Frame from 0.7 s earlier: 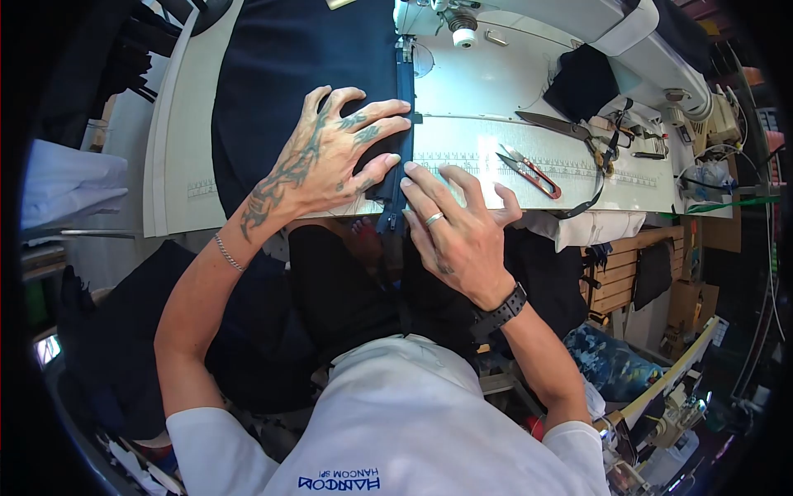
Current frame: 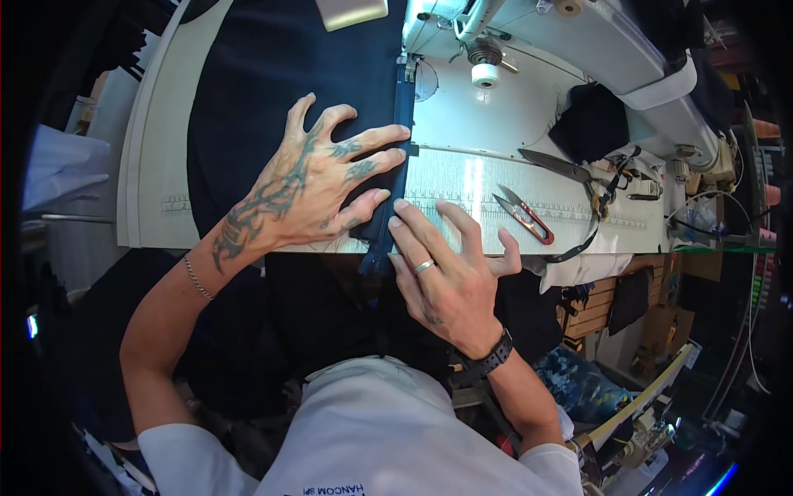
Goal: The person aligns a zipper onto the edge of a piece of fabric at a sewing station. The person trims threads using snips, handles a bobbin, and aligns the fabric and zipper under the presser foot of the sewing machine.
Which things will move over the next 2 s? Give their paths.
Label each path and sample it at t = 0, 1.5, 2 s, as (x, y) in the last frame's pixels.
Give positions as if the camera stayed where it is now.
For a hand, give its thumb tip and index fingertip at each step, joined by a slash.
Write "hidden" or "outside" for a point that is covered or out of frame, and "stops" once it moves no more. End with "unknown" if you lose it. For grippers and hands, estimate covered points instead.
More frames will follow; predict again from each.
dark navy fabric piece: (275, 99) (272, 56) (268, 55)
navy blue zipper: (396, 171) (396, 121) (395, 115)
left hand: (377, 192)/(391, 153) (380, 138)/(397, 102) (380, 133)/(398, 97)
right hand: (402, 259)/(397, 227) (408, 200)/(402, 168) (401, 194)/(403, 166)

